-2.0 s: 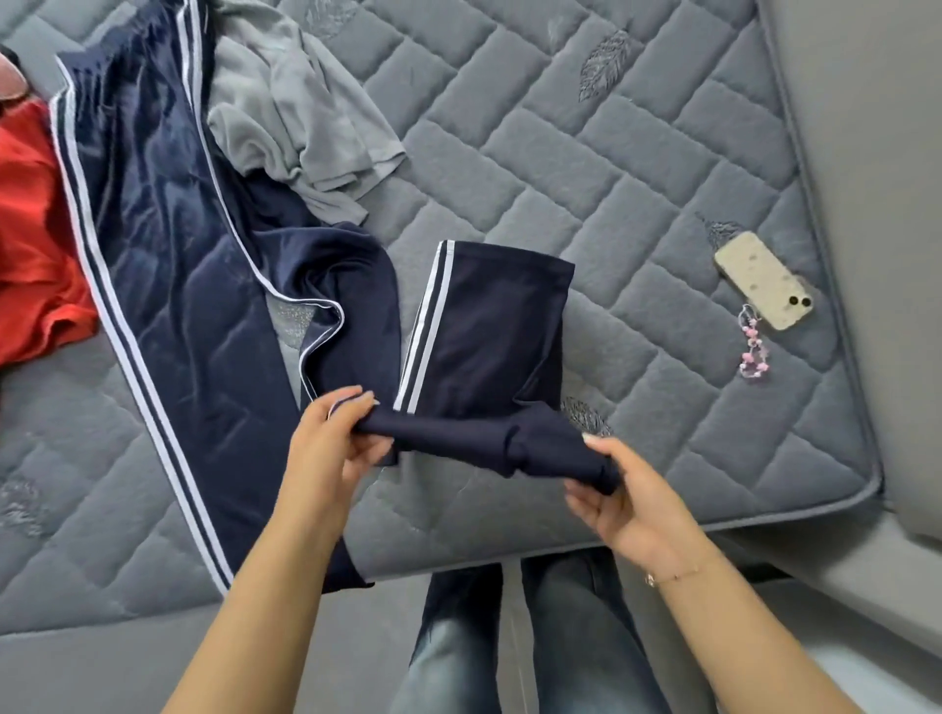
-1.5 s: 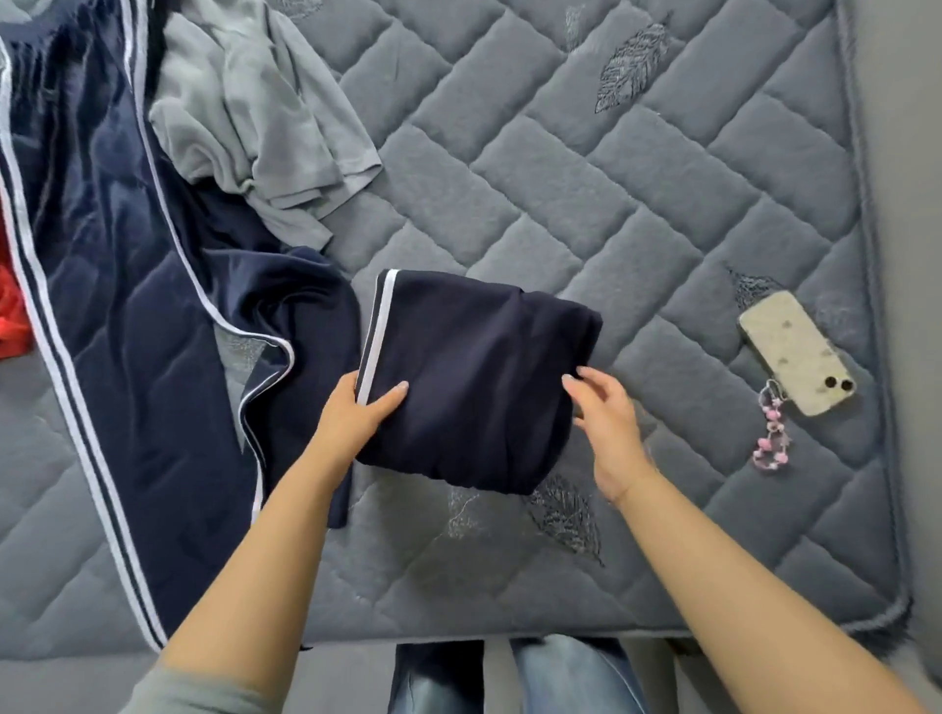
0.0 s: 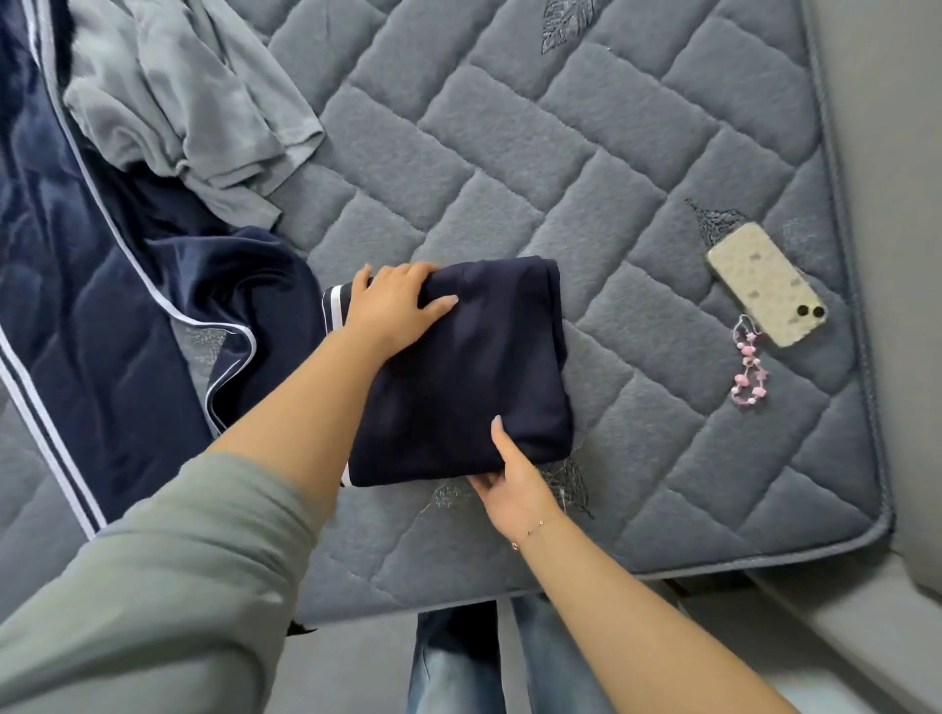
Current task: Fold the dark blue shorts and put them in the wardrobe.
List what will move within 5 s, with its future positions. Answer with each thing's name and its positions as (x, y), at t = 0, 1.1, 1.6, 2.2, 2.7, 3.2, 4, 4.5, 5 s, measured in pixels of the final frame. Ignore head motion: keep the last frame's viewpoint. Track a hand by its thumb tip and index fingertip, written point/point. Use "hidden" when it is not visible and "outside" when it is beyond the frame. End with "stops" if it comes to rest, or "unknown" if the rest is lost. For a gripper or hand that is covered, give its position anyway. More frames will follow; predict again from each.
dark blue shorts with white stripes: (453, 371) (443, 362) (451, 385) (455, 409) (447, 412) (315, 649) hidden hidden hidden
left hand: (452, 294)/(435, 273) (348, 457)/(356, 395) (420, 435)/(391, 443) (416, 494)/(394, 517) (433, 446)/(446, 443) (245, 684)/(235, 624) unknown
right hand: (483, 420)/(479, 419) (607, 418)/(549, 371) (539, 413)/(563, 414) (544, 468)/(570, 445) (435, 356)/(438, 291) (329, 523)/(334, 493) unknown

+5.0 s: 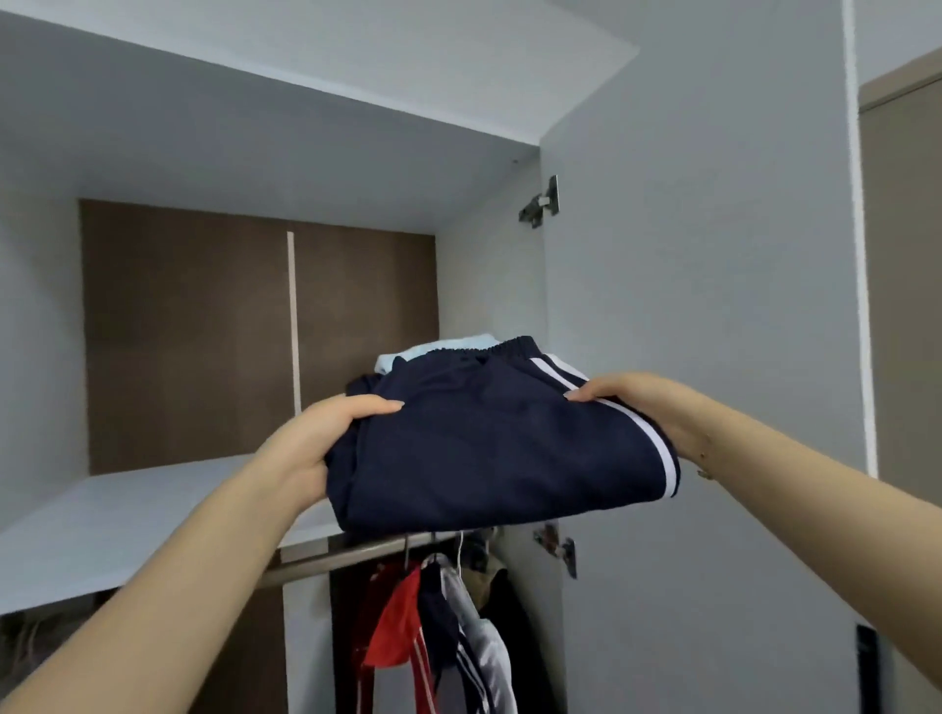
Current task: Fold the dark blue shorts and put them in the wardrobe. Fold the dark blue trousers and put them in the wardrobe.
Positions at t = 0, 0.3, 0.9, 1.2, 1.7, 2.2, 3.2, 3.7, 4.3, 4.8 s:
dark blue shorts with white stripes: (500, 442) (471, 324) (461, 349) (460, 355) (463, 357) (442, 357) hidden hidden hidden hidden
left hand: (408, 412)/(416, 412) (402, 308)/(404, 308) (419, 345)/(420, 351) (424, 337)/(424, 348) (423, 353)/(414, 353) (414, 407)/(407, 379) unknown
right hand: (568, 404)/(560, 410) (512, 299)/(516, 301) (488, 319)/(495, 323) (457, 328)/(463, 325) (486, 341)/(484, 346) (497, 409)/(479, 396) unknown

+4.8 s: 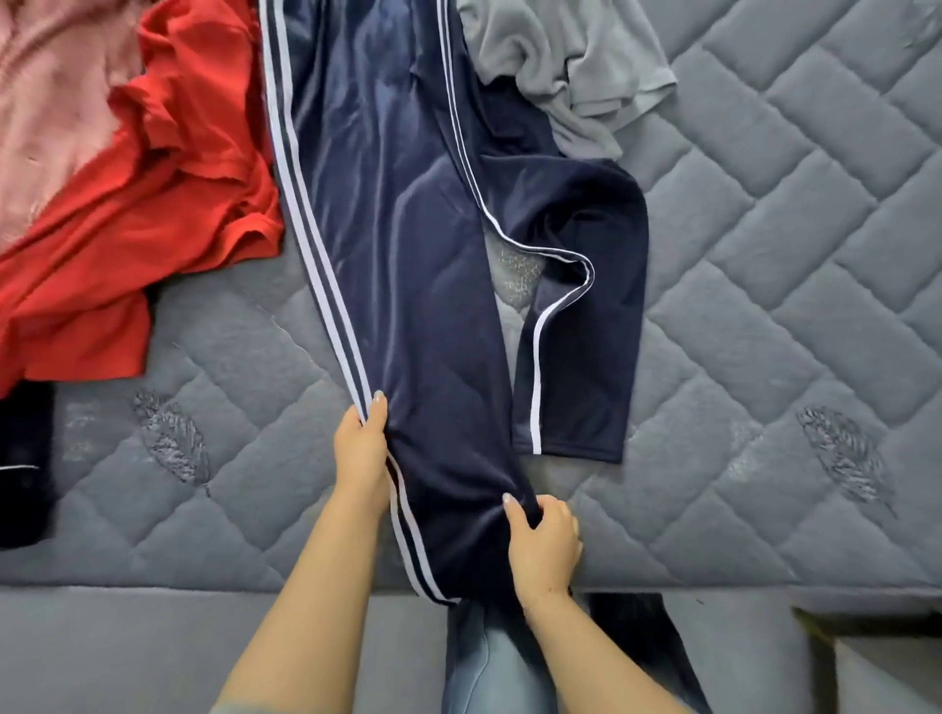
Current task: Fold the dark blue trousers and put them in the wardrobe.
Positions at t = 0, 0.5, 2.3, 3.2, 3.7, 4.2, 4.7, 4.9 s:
shiny dark blue trousers with white stripes: (427, 265) (528, 306) (652, 373) (530, 448) (534, 450) (566, 432) (649, 392) (654, 404)
left hand: (383, 396)/(393, 399) (652, 501)/(648, 507) (445, 381)/(445, 374) (236, 568)/(266, 548) (343, 532)/(338, 511) (497, 329)/(491, 340) (495, 240)/(497, 224) (564, 339)/(554, 316)
right hand: (512, 493)/(523, 505) (823, 434)/(830, 436) (580, 450)/(561, 443) (455, 556)/(445, 554) (464, 560)/(444, 560) (693, 324)/(661, 332) (865, 74)/(828, 83) (904, 241)/(891, 233)

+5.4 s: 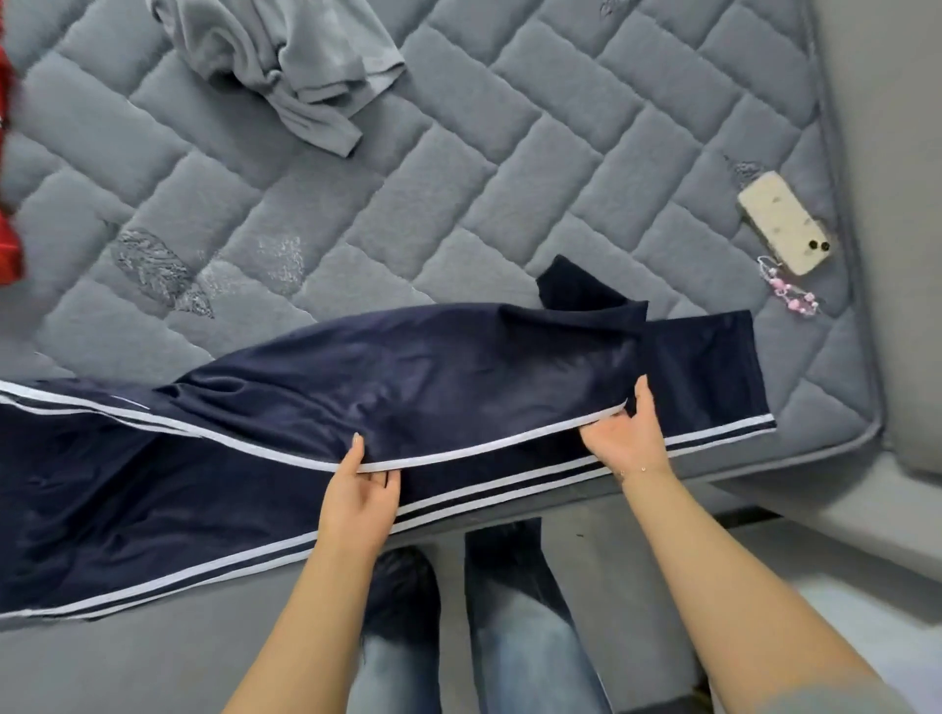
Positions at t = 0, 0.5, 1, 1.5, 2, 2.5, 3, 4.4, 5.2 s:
shiny dark blue trousers with white stripes: (361, 427) (436, 438) (457, 434) (431, 437) (419, 438) (420, 440) (370, 446) (337, 452) (393, 443)
left hand: (370, 435)/(374, 423) (479, 431)/(490, 427) (443, 468)/(450, 460) (423, 470)/(433, 464) (461, 474)/(468, 473) (178, 422)/(180, 419) (95, 363)/(97, 359) (9, 600)/(4, 595) (343, 532)/(350, 528)
right hand: (631, 373)/(598, 366) (738, 368)/(730, 368) (734, 417)/(735, 423) (736, 416)/(730, 418) (655, 449)/(638, 454) (361, 472)/(353, 472) (302, 445)/(297, 439) (360, 523)/(360, 520) (589, 462)/(584, 466)

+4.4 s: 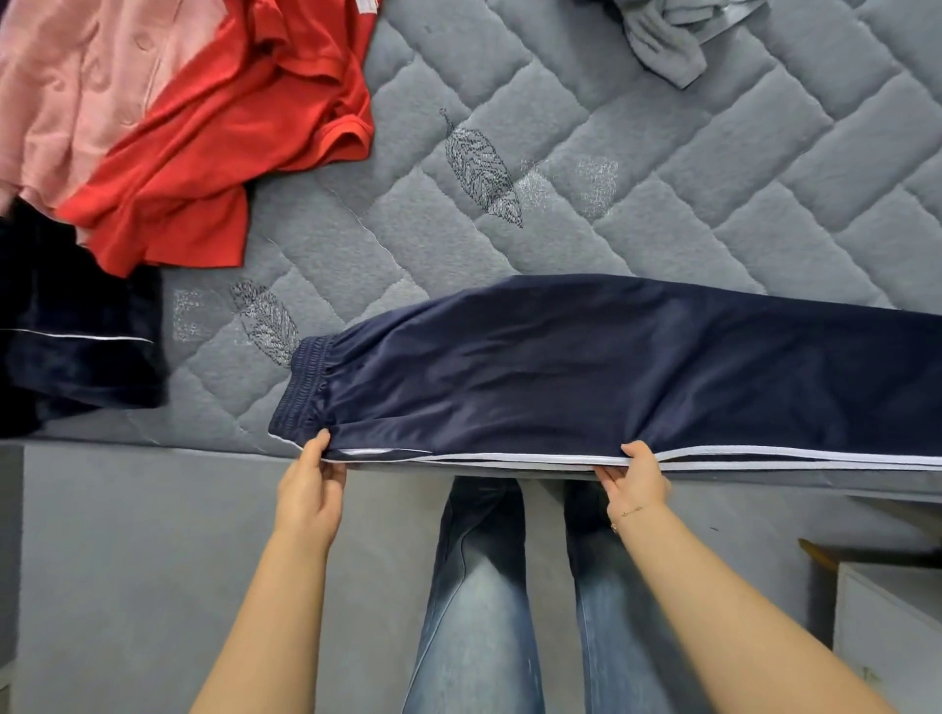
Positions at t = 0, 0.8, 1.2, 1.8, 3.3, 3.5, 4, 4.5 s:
shiny dark blue trousers with white stripes: (633, 375) (661, 382) (706, 394) (778, 390) (499, 380) (493, 382) (503, 384) (419, 386)
left hand: (332, 433)/(329, 428) (599, 453)/(588, 453) (768, 463)/(767, 463) (855, 405)/(854, 400) (340, 389)/(313, 367) (438, 398)/(419, 352) (511, 414)/(492, 372) (302, 435)/(329, 412)
right hand: (615, 449)/(616, 447) (858, 449)/(850, 453) outside outside (547, 431)/(554, 358) (609, 388)/(618, 352) (648, 381)/(651, 363) (366, 371)/(398, 285)

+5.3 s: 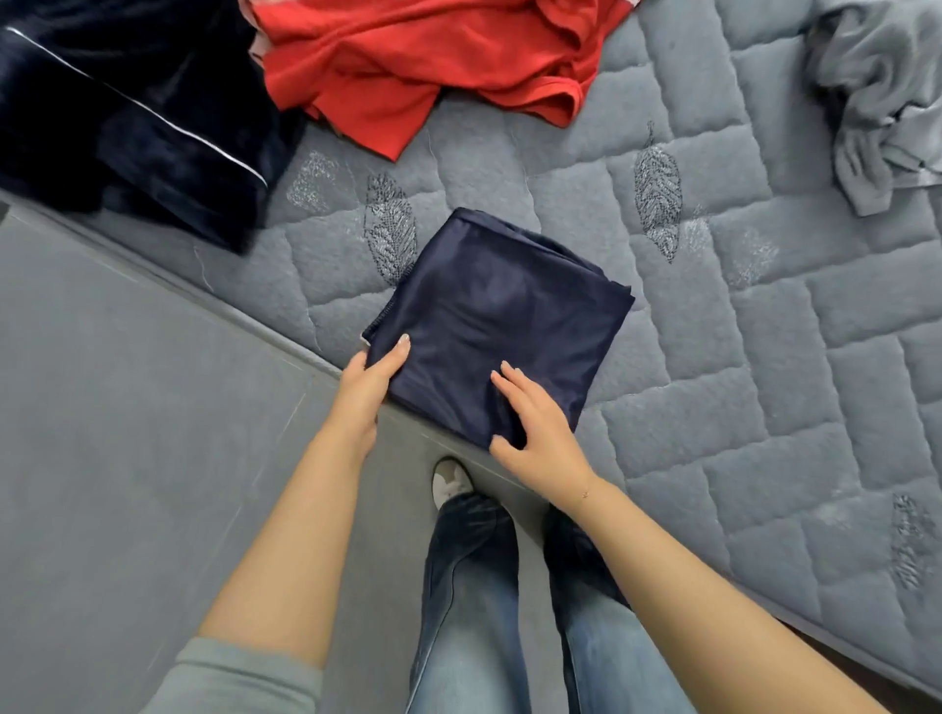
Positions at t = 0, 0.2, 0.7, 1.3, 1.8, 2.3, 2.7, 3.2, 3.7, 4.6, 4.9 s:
shiny dark blue trousers with white stripes: (497, 327) (502, 332) (496, 444) hidden hidden hidden hidden hidden hidden hidden hidden
left hand: (413, 344)/(406, 343) (415, 339)/(408, 337) (485, 471)/(416, 426) outside unknown
right hand: (493, 436)/(494, 372) (445, 442)/(461, 357) (521, 508)/(522, 427) unknown

